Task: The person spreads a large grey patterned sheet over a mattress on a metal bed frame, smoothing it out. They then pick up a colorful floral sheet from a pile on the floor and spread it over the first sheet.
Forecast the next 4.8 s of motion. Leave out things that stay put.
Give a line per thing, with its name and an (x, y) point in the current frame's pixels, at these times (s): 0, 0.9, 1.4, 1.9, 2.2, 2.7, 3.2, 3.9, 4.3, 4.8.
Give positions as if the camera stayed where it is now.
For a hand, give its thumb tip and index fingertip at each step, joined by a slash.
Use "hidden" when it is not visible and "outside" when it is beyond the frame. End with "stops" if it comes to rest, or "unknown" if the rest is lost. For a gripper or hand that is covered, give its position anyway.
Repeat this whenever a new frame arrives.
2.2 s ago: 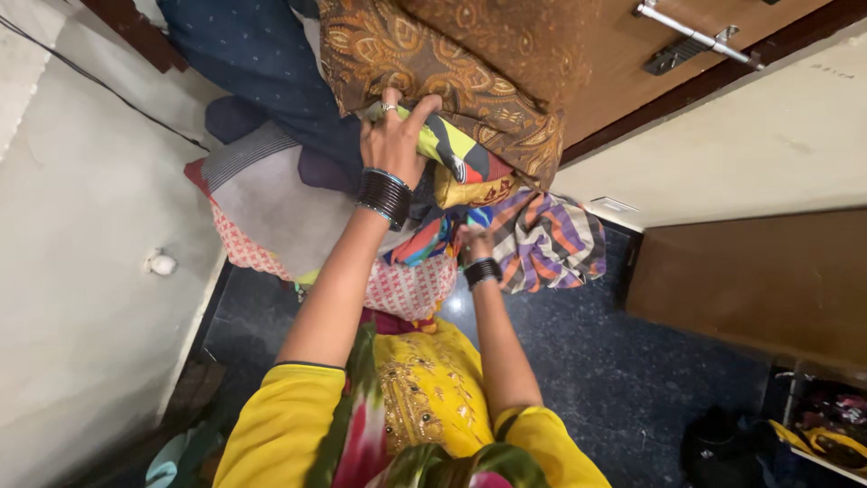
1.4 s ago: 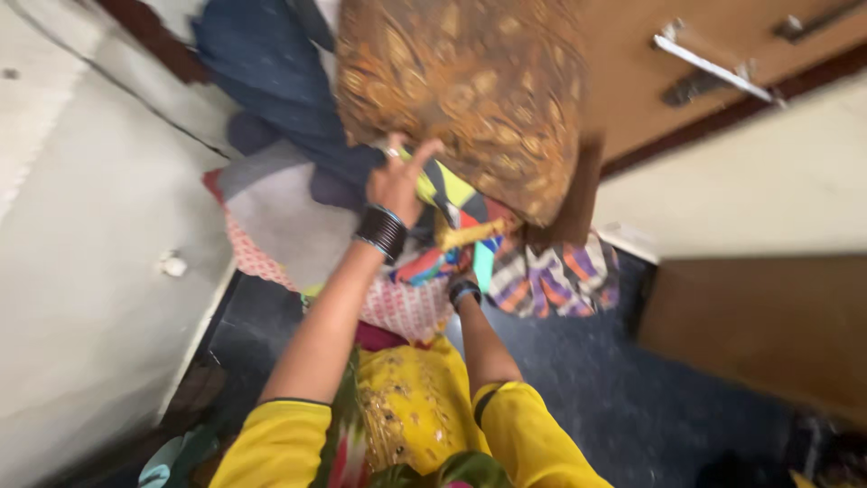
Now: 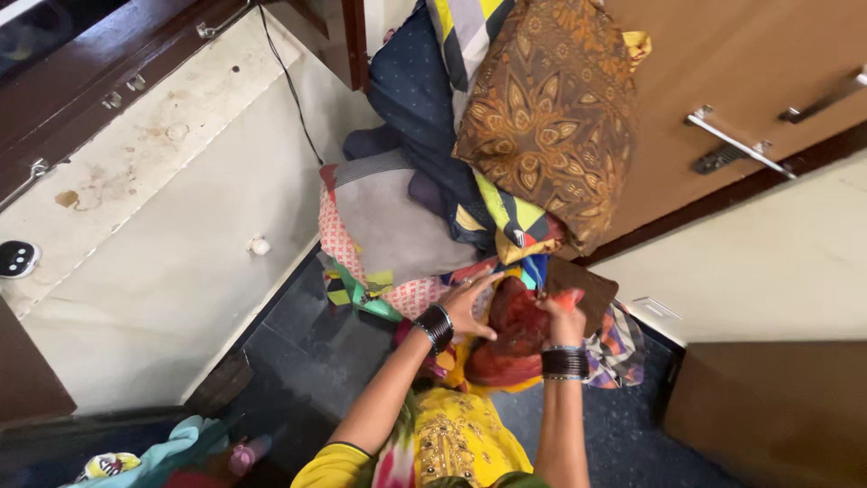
red floral sheet with yellow border: (512, 339) (542, 394) (576, 339) (662, 291) (644, 292) (484, 436) outside outside outside outside
left hand: (493, 339)/(501, 272) (518, 349)/(526, 332) (583, 317)/(569, 310) (810, 344)/(800, 277) (536, 293)/(526, 271) (465, 444)/(466, 417) outside outside outside outside
right hand: (543, 302)/(548, 296) (555, 399)/(565, 393) (574, 372)/(600, 340) (594, 291)/(607, 269) (656, 285)/(644, 255) (520, 442)/(481, 428) outside outside outside outside

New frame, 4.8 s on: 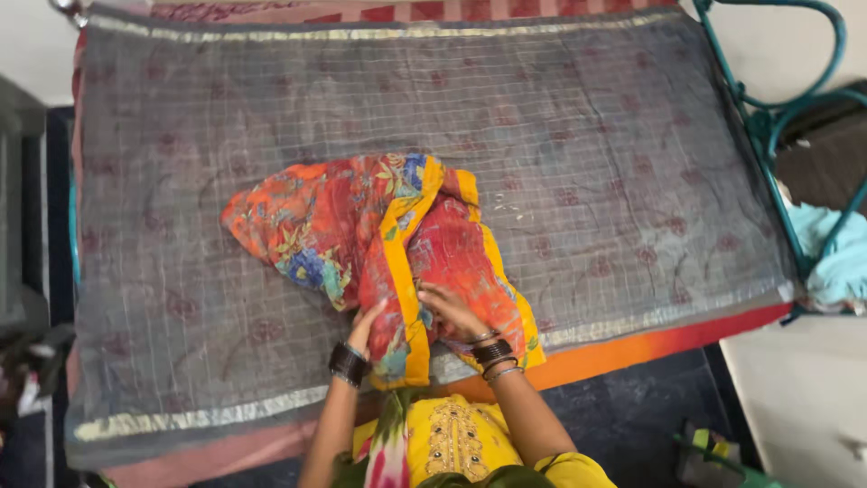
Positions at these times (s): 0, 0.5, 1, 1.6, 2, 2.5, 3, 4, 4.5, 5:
red floral sheet with yellow border: (386, 251) (380, 240) (382, 249) (382, 252) (558, 194) (542, 213) (537, 224) (549, 255) (554, 248) (544, 174)
left hand: (381, 303)/(387, 293) (424, 303)/(416, 297) (344, 310)/(333, 298) (278, 291)/(278, 276) (315, 254)/(318, 235) (429, 271)/(436, 258) (374, 281)/(368, 267) (540, 303)/(566, 286) (464, 204)/(466, 191) outside
right hand: (424, 298)/(419, 290) (434, 272)/(423, 250) (423, 311)/(438, 244) (512, 229)/(500, 226) (816, 101)/(862, 81) (523, 276)/(561, 266) (721, 236)/(715, 214) (696, 341)/(675, 320) (730, 337)/(724, 313) (684, 273)/(672, 252)

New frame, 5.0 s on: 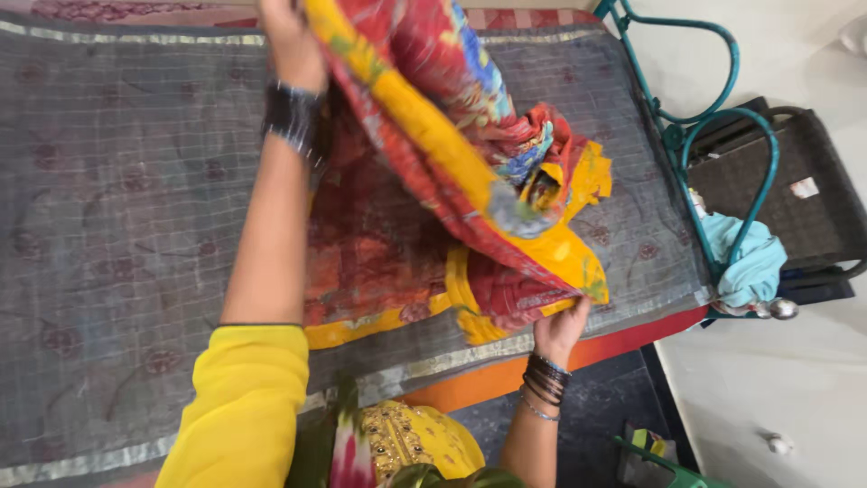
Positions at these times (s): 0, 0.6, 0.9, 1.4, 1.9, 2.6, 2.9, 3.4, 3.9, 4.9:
red floral sheet with yellow border: (440, 190) (412, 211) (416, 213) (418, 221) (412, 219) (405, 228) (387, 230) (390, 223) (376, 229) (386, 230)
left hand: outside (403, 344)/(410, 302) (354, 296)/(364, 282) (295, 285)/(300, 272) (318, 303)/(272, 264) (186, 358)/(176, 344) (124, 323)/(95, 308) (342, 325)/(339, 297) (281, 312)/(278, 285) (328, 331)/(327, 316)
right hand: (586, 287)/(577, 266) (421, 325)/(411, 300) (426, 321)/(437, 291) (355, 335)/(378, 283) (402, 298)/(406, 283) (433, 276)/(433, 252) (471, 252)/(468, 235) (389, 301)/(398, 285) (419, 302)/(414, 287) (387, 342)/(399, 288)

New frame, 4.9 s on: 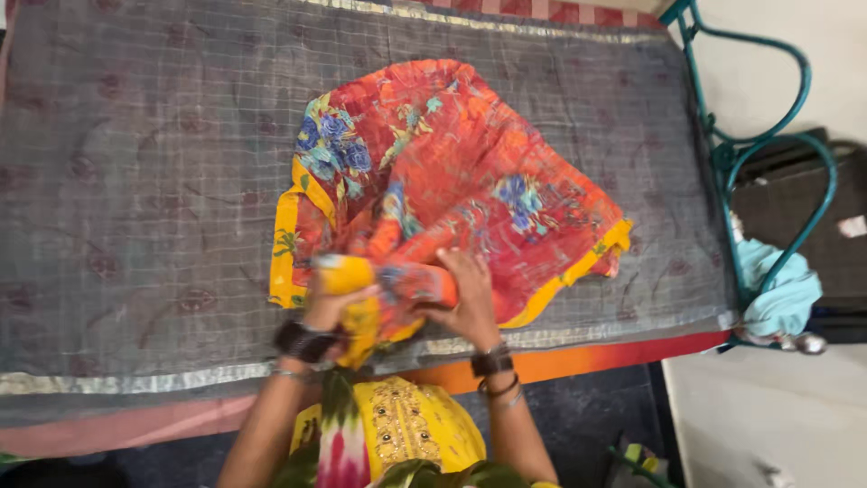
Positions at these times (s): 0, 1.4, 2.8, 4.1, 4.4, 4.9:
red floral sheet with yellow border: (440, 203) (400, 203) (360, 217) (294, 117) (302, 150) (312, 167)
left hand: (369, 294)/(368, 279) (294, 271)/(276, 280) (181, 192)/(149, 163) (172, 139)/(143, 121) (289, 315)/(261, 300) (271, 360)/(270, 334)
right hand: (426, 313)/(447, 261) (311, 189)/(294, 175) (510, 179)/(520, 168) (333, 130)/(322, 114) (358, 295)/(360, 263) (366, 344)/(363, 308)

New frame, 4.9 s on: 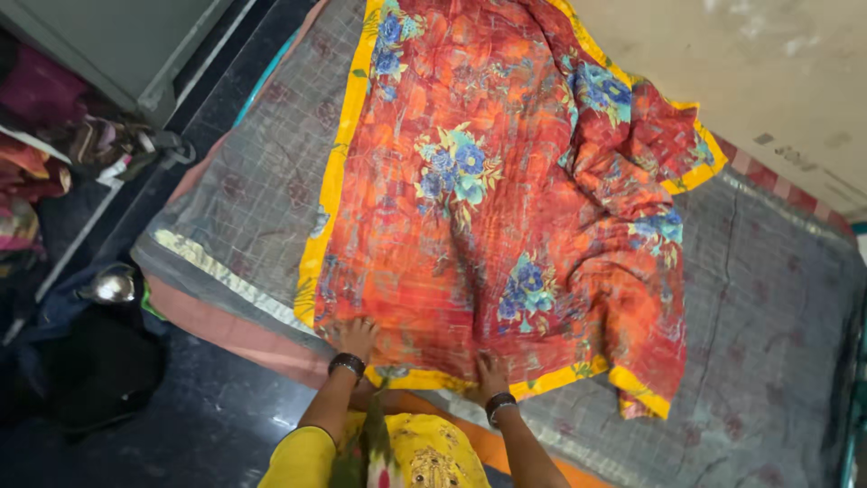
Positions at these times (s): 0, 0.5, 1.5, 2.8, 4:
red floral sheet with yellow border: (494, 203) (490, 205) (405, 221) (376, 202) (445, 233)
left hand: (367, 344)/(377, 321) (336, 340)/(320, 330) (143, 215)/(104, 168) (194, 328)/(217, 318) (415, 423)/(425, 415)
right hand: (458, 380)/(470, 346) (481, 366)/(487, 353) (357, 355)/(362, 340) (386, 359)/(391, 336) (550, 425)/(538, 394)

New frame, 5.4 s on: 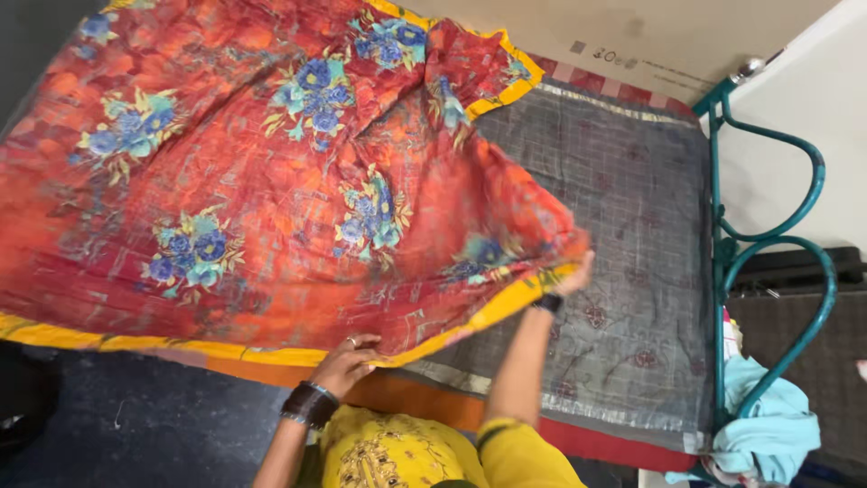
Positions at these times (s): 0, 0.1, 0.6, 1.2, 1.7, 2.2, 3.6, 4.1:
red floral sheet with yellow border: (284, 183) (302, 192) (327, 247) (380, 267) (436, 281) (471, 290) (453, 285) (417, 273)
left hand: (371, 369)/(381, 358) (379, 373)/(386, 367) (536, 381)/(516, 336) (575, 376)/(569, 365) (621, 393)/(633, 392) (633, 413)/(642, 409) (601, 397)/(604, 395) (565, 383)/(568, 371)
right hand: (593, 255)/(575, 228) (634, 285)/(621, 256) (538, 372)/(548, 348) (592, 335)/(565, 332) (577, 236)/(571, 242) (684, 249)/(688, 232) (638, 416)/(636, 380) (636, 394)/(623, 361)

